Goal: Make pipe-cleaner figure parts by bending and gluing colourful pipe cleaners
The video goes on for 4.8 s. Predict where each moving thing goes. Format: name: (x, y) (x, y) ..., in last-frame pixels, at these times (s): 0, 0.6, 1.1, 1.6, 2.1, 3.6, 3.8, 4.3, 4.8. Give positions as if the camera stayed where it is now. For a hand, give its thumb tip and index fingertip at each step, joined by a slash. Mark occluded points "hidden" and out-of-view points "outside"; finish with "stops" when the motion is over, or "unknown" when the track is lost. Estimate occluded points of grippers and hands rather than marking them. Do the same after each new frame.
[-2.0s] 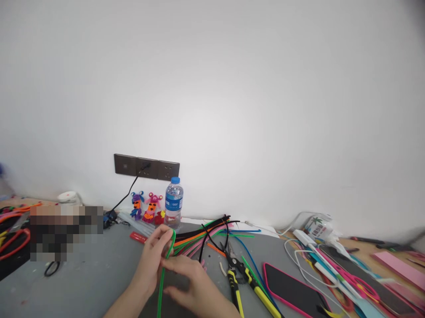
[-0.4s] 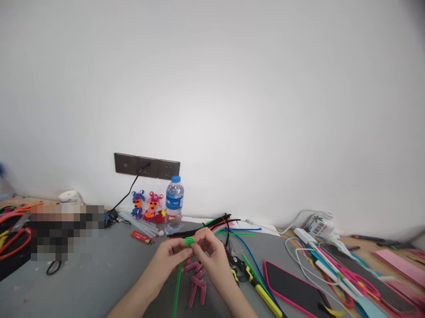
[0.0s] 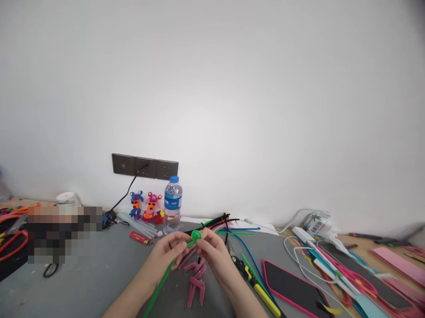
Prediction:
green pipe cleaner: (189, 243) (181, 241) (173, 244) (179, 239) (182, 237) (193, 250) (195, 265) (192, 263) (191, 264)
left hand: (187, 239)/(189, 240) (188, 241)/(187, 243) (190, 243)/(188, 250) (189, 243)/(188, 246) (186, 239)/(183, 247) (192, 255)/(182, 252) (195, 262)/(184, 257) (192, 253)/(183, 249) (191, 252)/(179, 247)
right hand: (197, 238)/(202, 243) (189, 245)/(194, 249) (190, 245)/(191, 247) (192, 240)/(195, 247) (189, 244)/(195, 251) (208, 231)/(200, 244) (204, 231)/(197, 259) (192, 257)/(195, 260) (189, 260)/(193, 262)

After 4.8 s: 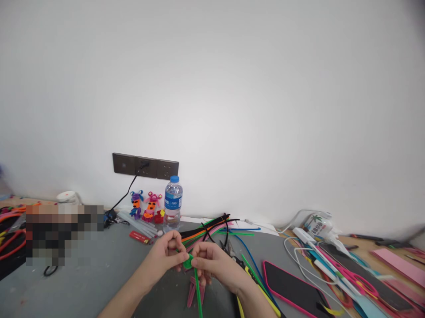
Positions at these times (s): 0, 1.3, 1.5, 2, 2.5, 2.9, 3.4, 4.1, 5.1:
green pipe cleaner: (191, 264) (191, 248) (193, 245) (191, 243) (191, 246) (188, 245) (193, 259) (192, 265) (197, 243)
left hand: (192, 252)/(179, 247) (192, 250)/(189, 251) (191, 252)/(190, 251) (188, 246)/(190, 251) (189, 244)/(185, 255) (190, 245)/(187, 257) (196, 261)/(189, 270) (194, 260)/(191, 268) unknown
right hand: (189, 261)/(193, 263) (194, 242)/(197, 247) (196, 239)/(198, 245) (195, 243)/(197, 247) (193, 250)/(196, 251) (189, 251)/(196, 253) (192, 249)/(192, 252) (194, 259)/(194, 255) (199, 239)/(204, 250)

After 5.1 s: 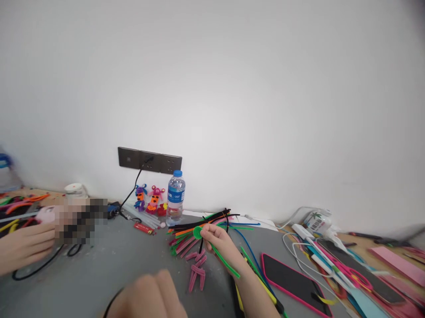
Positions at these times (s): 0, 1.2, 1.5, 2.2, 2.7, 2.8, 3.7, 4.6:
right hand: (201, 229)/(205, 239) (200, 230)/(205, 240) (202, 229)/(205, 239) (200, 227)/(203, 236) (196, 234)/(200, 242) (196, 236)/(199, 244) (203, 224)/(204, 231) (196, 230)/(198, 236)

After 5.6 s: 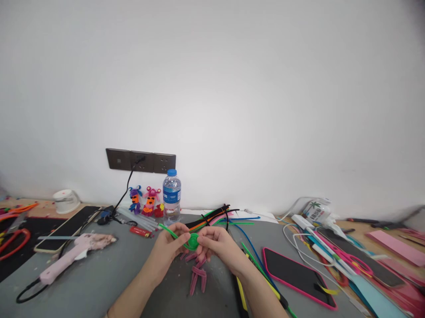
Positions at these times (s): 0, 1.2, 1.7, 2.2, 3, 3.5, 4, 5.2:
green pipe cleaner: (192, 241) (190, 235) (190, 234) (187, 236) (194, 238) (198, 244) (198, 247) (201, 255)
left hand: (192, 233)/(188, 234) (194, 234)/(191, 241) (194, 234)/(192, 241) (191, 232)/(187, 239) (201, 244)/(197, 249) (204, 248)/(197, 260) (207, 253)/(199, 260) (208, 265)/(197, 272)
right hand: (196, 235)/(198, 242) (193, 239)/(198, 243) (188, 245)/(194, 250) (191, 244)/(199, 246) (211, 219)/(210, 218) (216, 215)/(213, 213) (191, 238)/(190, 239) (196, 228)/(206, 241)

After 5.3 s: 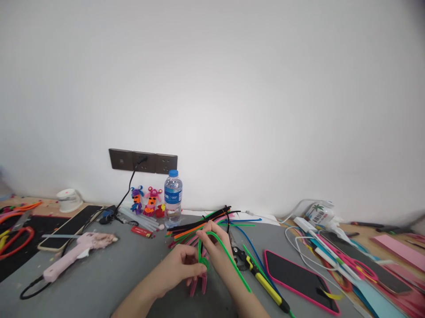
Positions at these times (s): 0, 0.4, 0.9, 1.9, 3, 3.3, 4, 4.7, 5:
green pipe cleaner: (202, 258) (204, 262) (205, 262) (226, 235) (225, 220) stops
folded pink pipe cleaner piece: hidden hidden hidden (201, 275) (193, 243) (195, 237) (194, 237) (193, 233) (191, 233)
left hand: (208, 267)/(198, 274) (215, 273)/(210, 278) (215, 273)/(206, 279) (199, 267)/(203, 267) (197, 245)/(196, 247) (196, 238)/(192, 239) (192, 236)/(189, 238) (190, 232)/(188, 234) (188, 231)/(187, 236)
right hand: (197, 230)/(206, 242) (197, 232)/(204, 246) (200, 230)/(208, 242) (235, 208)/(229, 217) (198, 243)/(199, 243) (201, 236)/(202, 236) (198, 238)/(198, 243) (201, 233)/(197, 239) (199, 234)/(197, 240)

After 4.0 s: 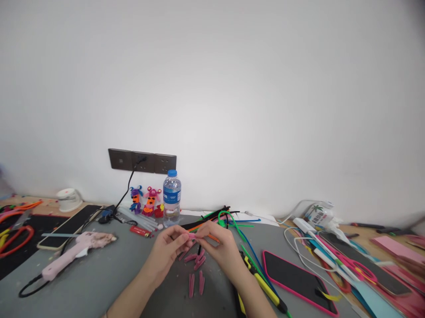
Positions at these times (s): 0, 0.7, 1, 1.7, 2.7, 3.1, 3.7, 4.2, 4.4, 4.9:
left hand: (190, 235)/(187, 237) (187, 231)/(186, 234) (186, 230)/(185, 235) (185, 232)/(185, 235) (188, 236)/(188, 238) (188, 237)/(190, 241) (187, 235)/(184, 247) (192, 241)/(192, 243) stops

